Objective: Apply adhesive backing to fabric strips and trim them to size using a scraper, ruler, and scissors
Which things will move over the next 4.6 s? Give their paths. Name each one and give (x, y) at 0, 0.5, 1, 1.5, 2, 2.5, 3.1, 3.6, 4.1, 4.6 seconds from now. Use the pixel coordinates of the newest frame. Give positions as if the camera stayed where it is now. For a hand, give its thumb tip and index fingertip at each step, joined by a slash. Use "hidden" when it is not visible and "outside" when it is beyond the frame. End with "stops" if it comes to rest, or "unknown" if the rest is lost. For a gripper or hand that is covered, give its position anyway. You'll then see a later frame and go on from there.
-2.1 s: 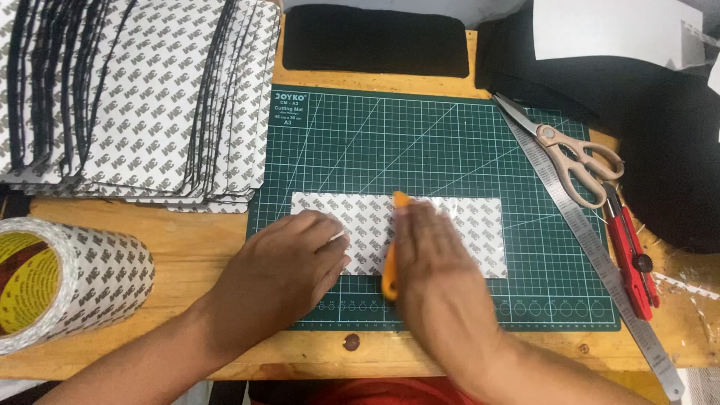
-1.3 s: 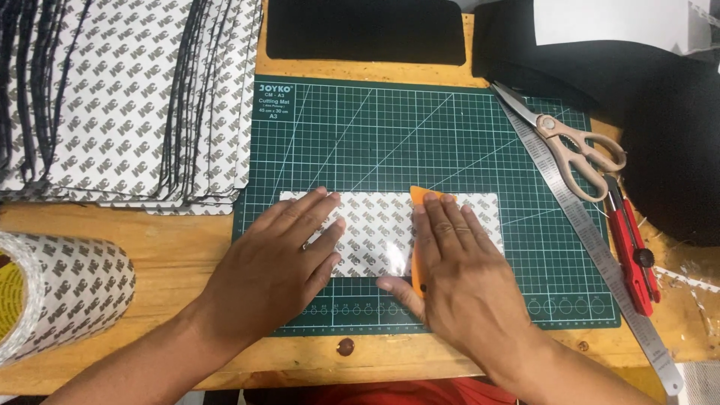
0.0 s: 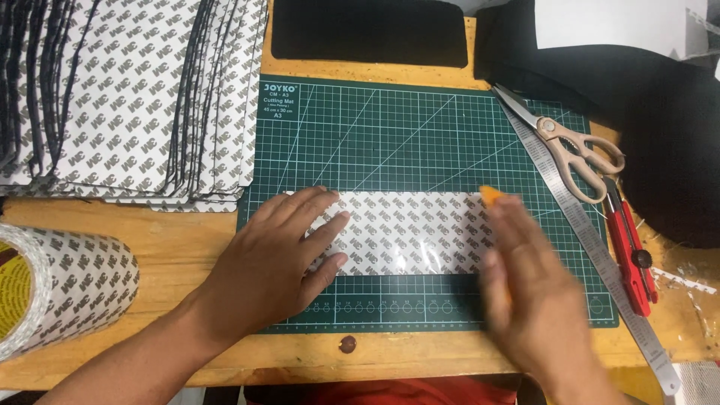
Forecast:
orange plastic scraper: (497, 231) (410, 270) (472, 285) (500, 288) (523, 252) (546, 239) (545, 247) (567, 252) (597, 243) (522, 284)
black fabric strip with 3M backing: (391, 233) (391, 233) (390, 233) (389, 232) (390, 233) (383, 244) (380, 261) (391, 279) (384, 253) (380, 217)
left hand: (342, 260)/(346, 217) (342, 257)/(345, 216) (341, 258)/(343, 216) (341, 258)/(344, 218) (342, 260)/(344, 217) (328, 267)/(355, 228) (362, 301)/(365, 235) (389, 280)/(373, 241) (363, 251)/(366, 206) (380, 265)/(337, 177)
right hand: (490, 258)/(493, 207) (358, 348)/(376, 285) (425, 327)/(457, 280) (473, 319)/(481, 268) (484, 276)/(499, 231) (537, 237)/(526, 212) (533, 243)/(525, 210) (553, 242)/(556, 208) (589, 235)/(578, 209) (512, 273)/(513, 247)

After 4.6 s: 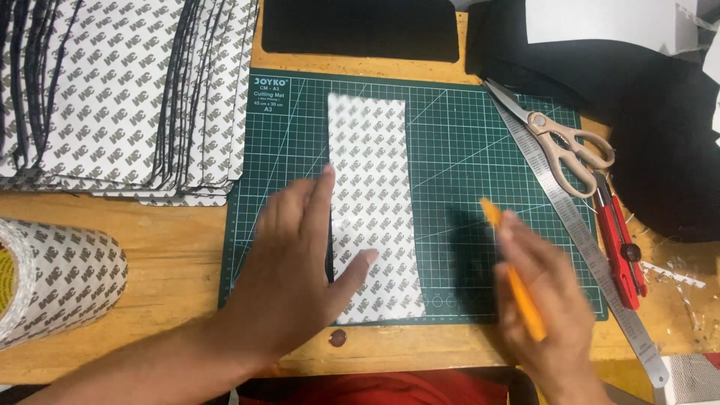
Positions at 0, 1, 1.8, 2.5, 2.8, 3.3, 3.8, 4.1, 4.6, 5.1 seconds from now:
orange plastic scraper: (514, 276) (401, 244) (390, 156) (397, 218) (416, 290) (420, 346) (549, 315) (518, 318) (450, 308) (459, 261)
black fabric strip with 3M backing: (372, 208) (372, 208) (374, 208) (372, 207) (372, 207) (373, 208) (383, 217) (369, 219) (361, 219) (361, 223)
left hand: (372, 257)/(329, 169) (382, 284)/(361, 194) (378, 283)/(362, 196) (378, 282)/(361, 196) (377, 280)/(360, 194) (377, 279)/(359, 194) (389, 277)/(376, 210) (399, 281)/(362, 246) (408, 271)/(401, 217) (404, 263)/(402, 218)
right hand: (505, 266)/(505, 239) (390, 278)/(389, 216) (382, 195)/(385, 132) (435, 239)/(383, 191) (434, 325)/(401, 261) outside/(405, 342) (543, 320)/(532, 272) (520, 337)/(511, 277) (478, 327)/(443, 278) (453, 288)/(453, 234)

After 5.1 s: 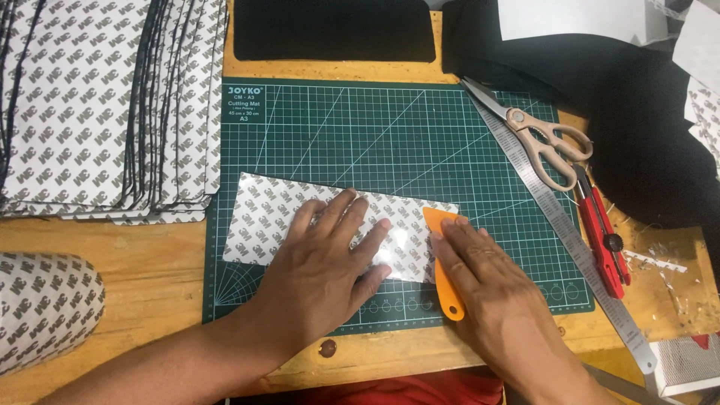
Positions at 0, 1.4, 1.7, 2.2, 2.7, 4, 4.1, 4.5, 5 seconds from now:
orange plastic scraper: (443, 263) (478, 238) (450, 324) (576, 305) (580, 273) (404, 247) (411, 236) (422, 202) (376, 206)
black fabric strip with 3M backing: (343, 231) (342, 232) (342, 230) (347, 238) (410, 222) (384, 230) (385, 229) (386, 228) (380, 229)
left hand: (388, 270)/(384, 223) (387, 269)/(384, 223) (387, 269)/(382, 222) (387, 295)/(387, 237) (383, 235)/(364, 275) (375, 275)/(368, 232) (374, 275)/(367, 232) (375, 284)/(364, 232) (374, 285)/(362, 235)
right hand: (439, 290)/(436, 237) (506, 272)/(473, 209) (447, 388)/(438, 301) (583, 304)/(533, 295) (596, 270)/(536, 272) (426, 260)/(394, 221) (450, 253)/(400, 215) (458, 231)/(411, 177) (421, 216)/(360, 187)

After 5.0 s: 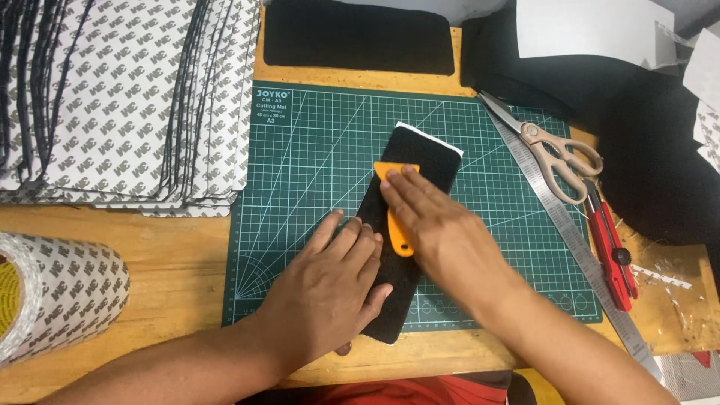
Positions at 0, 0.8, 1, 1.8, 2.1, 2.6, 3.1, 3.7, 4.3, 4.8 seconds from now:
orange plastic scraper: (395, 209) (394, 219) (398, 210) (353, 340) (450, 250) (423, 292) (449, 334) (393, 360) (385, 356) (364, 350)
black fabric strip with 3M backing: (398, 232) (392, 229) (391, 228) (389, 221) (394, 203) stops
left hand: (392, 286)/(381, 237) (361, 246)/(373, 225) (364, 212)/(384, 188) (399, 201)/(397, 177) (399, 183)/(384, 158) (396, 179)/(390, 151) (411, 222)/(389, 152) stops
right hand: (437, 221)/(381, 190) (414, 236)/(382, 196) (415, 219)/(389, 184) (362, 345)/(335, 315) (470, 284)/(430, 219) (456, 300)/(402, 270) (450, 368)/(422, 300) (409, 376)/(373, 331) (400, 372)/(365, 326) (372, 363)/(344, 320)

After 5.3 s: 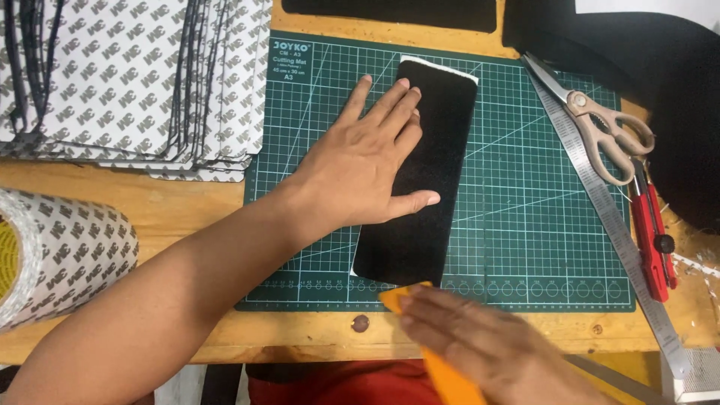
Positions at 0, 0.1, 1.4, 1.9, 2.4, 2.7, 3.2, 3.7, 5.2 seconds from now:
orange plastic scraper: (434, 352) (470, 317) (638, 206) (607, 199) (537, 190) (571, 173) (621, 163) (513, 240) (573, 225)
black fabric strip with 3M backing: (417, 171) (417, 171) (399, 160) (383, 167) (382, 167) (382, 169) (384, 180) (387, 190) (398, 187)
left hand: (438, 199)/(416, 121) (440, 198)/(417, 121) (438, 238)/(440, 225) (468, 229)/(463, 184) (467, 243)/(462, 187) (467, 241)/(461, 186) (479, 252)/(468, 177) (473, 247)/(470, 171) (468, 256)/(528, 170)
right hand: (440, 382)/(407, 319) (479, 318)/(441, 283) (614, 205)/(599, 188) (589, 202)/(581, 188) (520, 204)/(537, 205) (550, 178)/(553, 179) (598, 165)/(601, 169) (544, 243)/(508, 213) (517, 232)/(521, 232)

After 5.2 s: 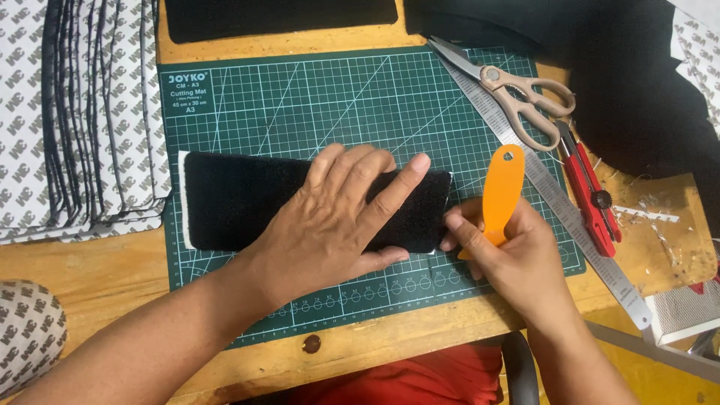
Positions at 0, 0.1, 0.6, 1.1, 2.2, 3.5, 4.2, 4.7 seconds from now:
orange plastic scraper: (498, 202) (492, 204) (484, 214) (496, 250) (523, 227) (501, 174) (503, 186) (491, 184)
black fabric strip with 3M backing: (313, 204) (313, 204) (312, 204) (311, 205) (308, 206) (345, 220) (313, 198) (312, 200)
left hand: (407, 253)/(421, 166) (407, 252)/(421, 165) (408, 252)/(420, 164) (409, 250)/(419, 154) (407, 251)/(406, 164) (385, 232)/(375, 212) (359, 229)/(377, 232) (366, 222)/(400, 200)
right hand: (448, 220)/(453, 219) (445, 222)/(451, 221) (441, 238)/(446, 218) (448, 246)/(452, 217) (476, 237)/(478, 254) (498, 196)/(513, 144) (509, 202)/(513, 165) (565, 207)/(578, 184)

